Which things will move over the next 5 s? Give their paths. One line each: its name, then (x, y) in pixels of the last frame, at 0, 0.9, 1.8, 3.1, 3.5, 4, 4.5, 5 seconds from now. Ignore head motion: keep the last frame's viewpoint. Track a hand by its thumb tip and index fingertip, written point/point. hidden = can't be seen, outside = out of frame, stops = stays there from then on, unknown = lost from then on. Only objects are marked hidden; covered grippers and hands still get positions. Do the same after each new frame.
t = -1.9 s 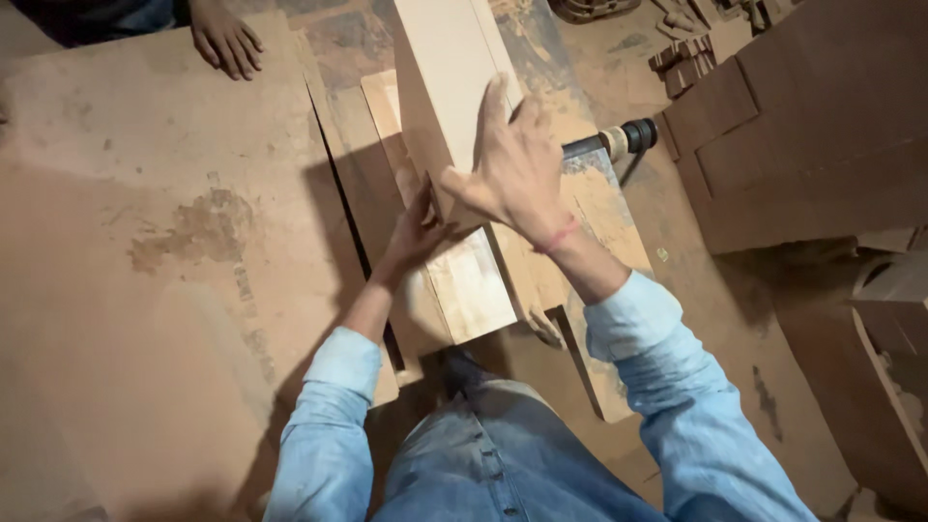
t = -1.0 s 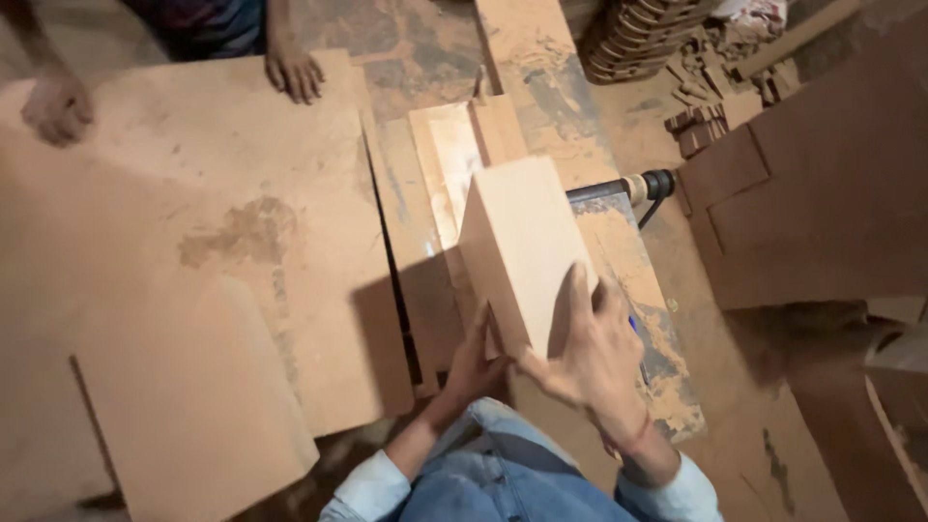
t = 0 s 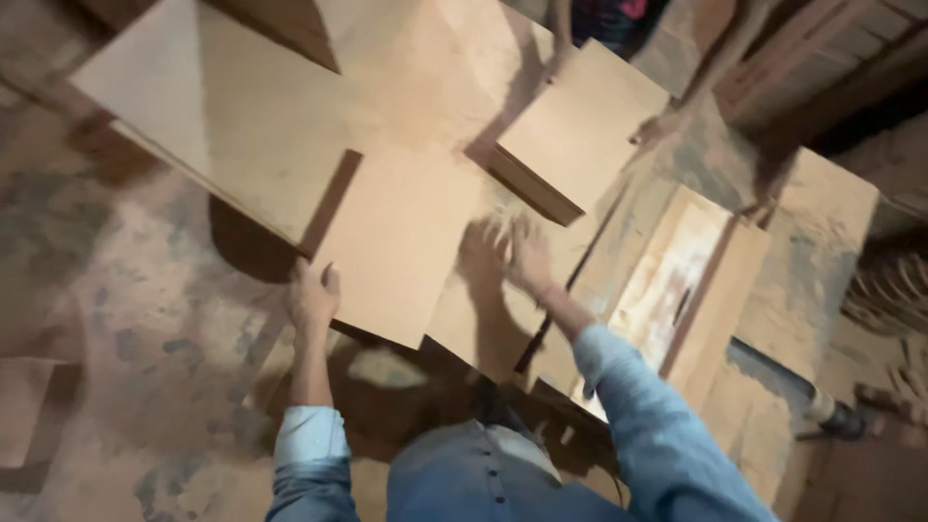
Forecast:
light brown MDF box: (399, 246) (456, 274) (439, 256) (481, 308) (557, 352) (631, 420) (655, 417) (668, 393)
left hand: (333, 266)/(301, 256) (386, 307)/(388, 301) (381, 294)/(364, 281) (408, 321)/(429, 302) (516, 392)/(527, 341) (600, 480)/(608, 400) (619, 479)/(620, 396) (624, 469)/(622, 387)
right hand: (500, 249)/(516, 215) (385, 375)/(413, 317) (414, 385)/(448, 331) (544, 420)/(533, 392) (570, 464)/(550, 438) (593, 508)/(575, 475) outside (597, 471)/(681, 455)

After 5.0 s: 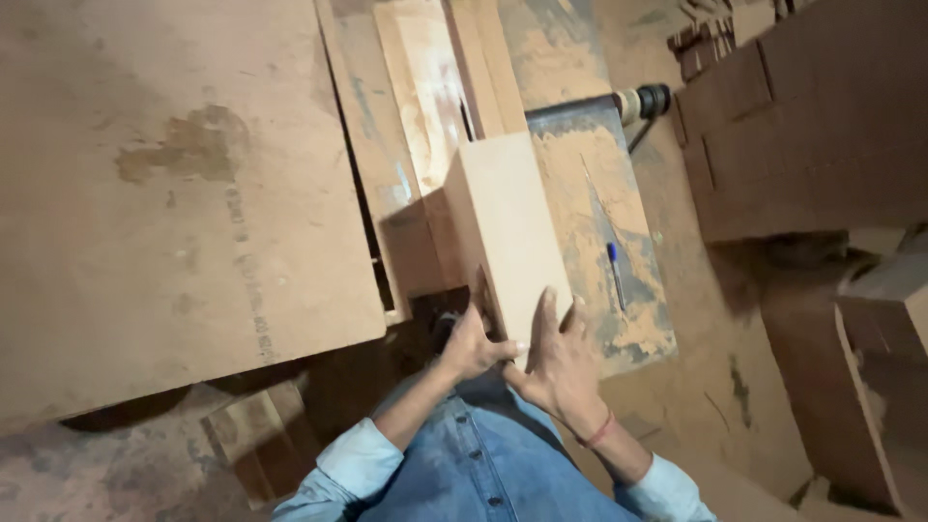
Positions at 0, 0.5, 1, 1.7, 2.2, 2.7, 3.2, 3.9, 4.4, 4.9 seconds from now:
light brown MDF box: (505, 244) (461, 260) (386, 289) (389, 301) (350, 302) (215, 394) (258, 401) (241, 401) (244, 386) (181, 427)
left hand: (524, 348)/(474, 264) (457, 371)/(444, 306) (331, 357)/(347, 337) (348, 372)/(344, 346) (316, 376)/(345, 361) (213, 482)/(207, 447) (271, 488)/(266, 456) (257, 495)/(262, 465) (261, 470)/(271, 445) outside/(232, 480)
right hand: (510, 367)/(554, 288) (455, 405)/(486, 328) (417, 354)/(437, 297) (434, 340)/(465, 287) (415, 436)/(429, 349) outside/(220, 503) (154, 480)/(105, 435) (240, 377)/(230, 314) outside/(282, 474) outside/(247, 513)

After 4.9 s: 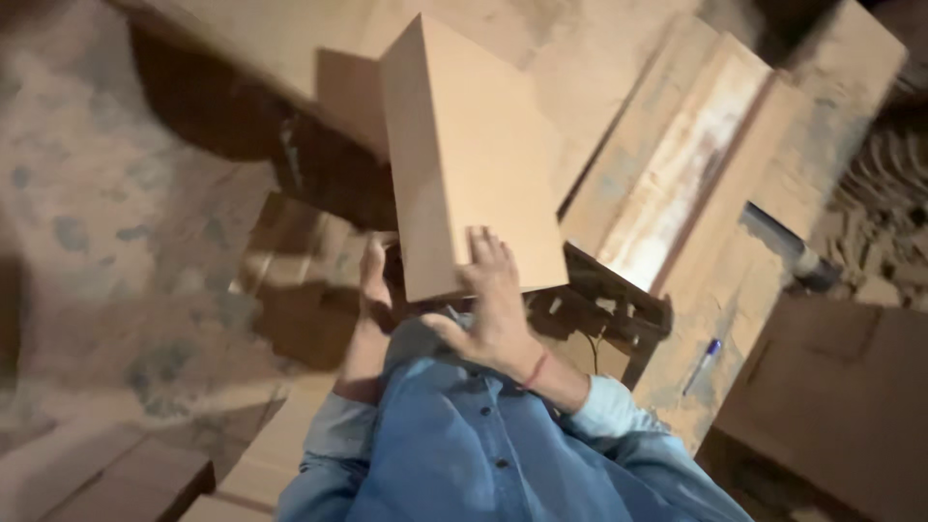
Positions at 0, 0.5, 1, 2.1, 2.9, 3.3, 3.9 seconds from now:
light brown MDF box: (467, 167) (562, 174) (712, 275) (769, 115) (796, 137) (764, 246) (803, 219)
left hand: (391, 257)/(414, 239) (510, 256)/(512, 219) (654, 323)/(646, 271) (709, 148)/(697, 122) (743, 194)/(752, 136) (680, 304)/(704, 233) (685, 287)/(712, 221)
right hand: (428, 319)/(462, 262) (531, 247)/(606, 182) (669, 323)/(756, 308) (760, 123)/(843, 102) (692, 207)/(788, 199) (723, 346)/(831, 338) (795, 250)/(899, 212)

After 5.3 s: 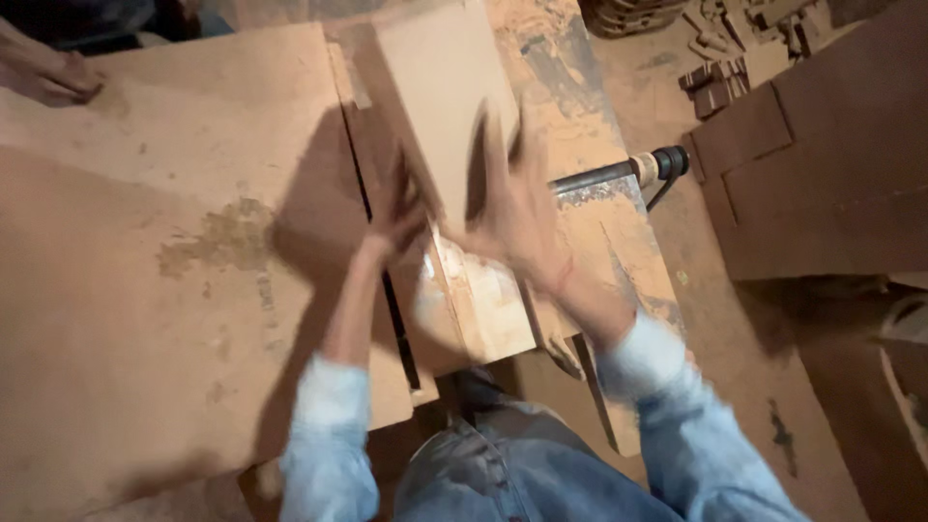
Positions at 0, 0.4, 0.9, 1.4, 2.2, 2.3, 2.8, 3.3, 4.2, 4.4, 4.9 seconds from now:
light brown MDF box: (442, 116) (523, 320) (540, 313) (502, 215) (455, 77) (452, 66) (404, 116) (531, 321) (545, 245) (527, 194) (482, 93)
left hand: (430, 213)/(398, 148) (512, 395)/(476, 329) (554, 388)/(514, 312) (518, 299)/(490, 237) (454, 123)/(426, 94) (446, 113)/(423, 86) (447, 217)/(400, 168) (521, 386)/(470, 330) (539, 342)/(505, 285) (521, 308)/(489, 250) (489, 213)/(450, 150)
right hand: (440, 215)/(503, 112) (531, 453)/(595, 415) (563, 450)/(626, 383) (506, 331)/(561, 251) (451, 163)/(499, 79) (441, 146)/(491, 65) (434, 251)/(488, 184) (555, 432)/(600, 372) (556, 359)/(623, 261) (531, 306)/(602, 210) (473, 153)/(531, 58)

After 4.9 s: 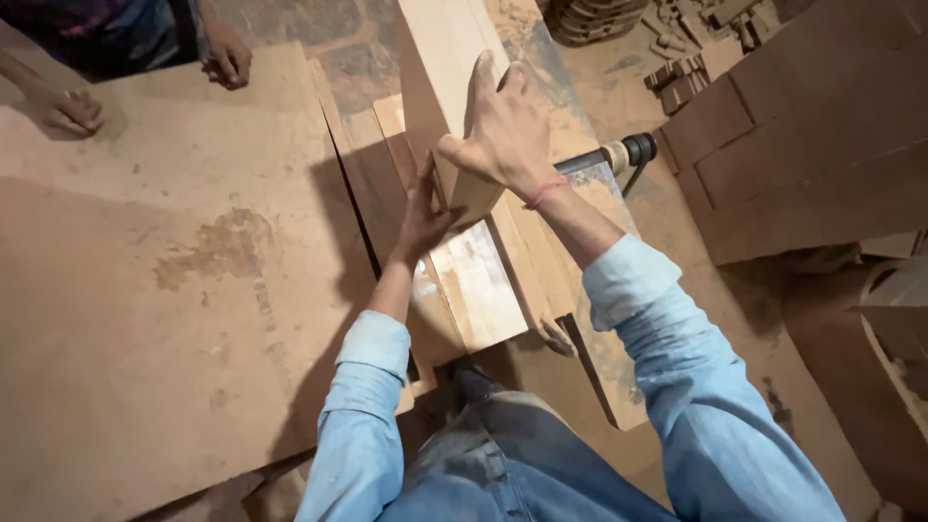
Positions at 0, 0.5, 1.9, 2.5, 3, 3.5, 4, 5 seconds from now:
light brown MDF box: (457, 94) (435, 55) (247, 290) (97, 236) hidden hidden hidden hidden
left hand: (469, 207)/(429, 147) (444, 162)/(407, 102) (351, 337)/(336, 316) (362, 449)/(347, 446) (281, 475)/(274, 486) outside outside outside
right hand: (444, 139)/(492, 49) (423, 77)/outside (307, 401)/(247, 406) (255, 386)/(199, 391) (312, 431)/(298, 443) (292, 484)/(314, 494) outside outside

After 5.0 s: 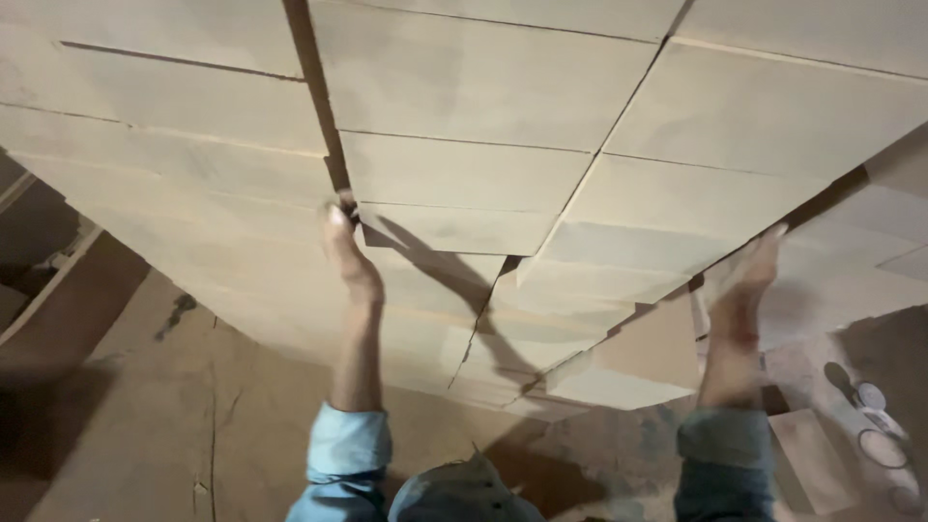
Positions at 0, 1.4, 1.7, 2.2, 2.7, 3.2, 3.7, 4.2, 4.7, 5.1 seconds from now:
stack of MDF boxes: (587, 130) (523, 261) (513, 268) (526, 268) (632, 371) outside outside outside outside outside
left hand: (336, 217)/(354, 197) (264, 367)/(287, 350) (248, 346)/(273, 331) (274, 244)/(301, 240) (415, 199)/(437, 206) (637, 269)/(650, 290) (834, 481)/(837, 516) outside outside outside
right hand: (771, 233)/(752, 204) (657, 267)/(640, 263) (649, 285)/(634, 281) (644, 318)/(632, 314) outside/(739, 508) outside outside outside outside outside

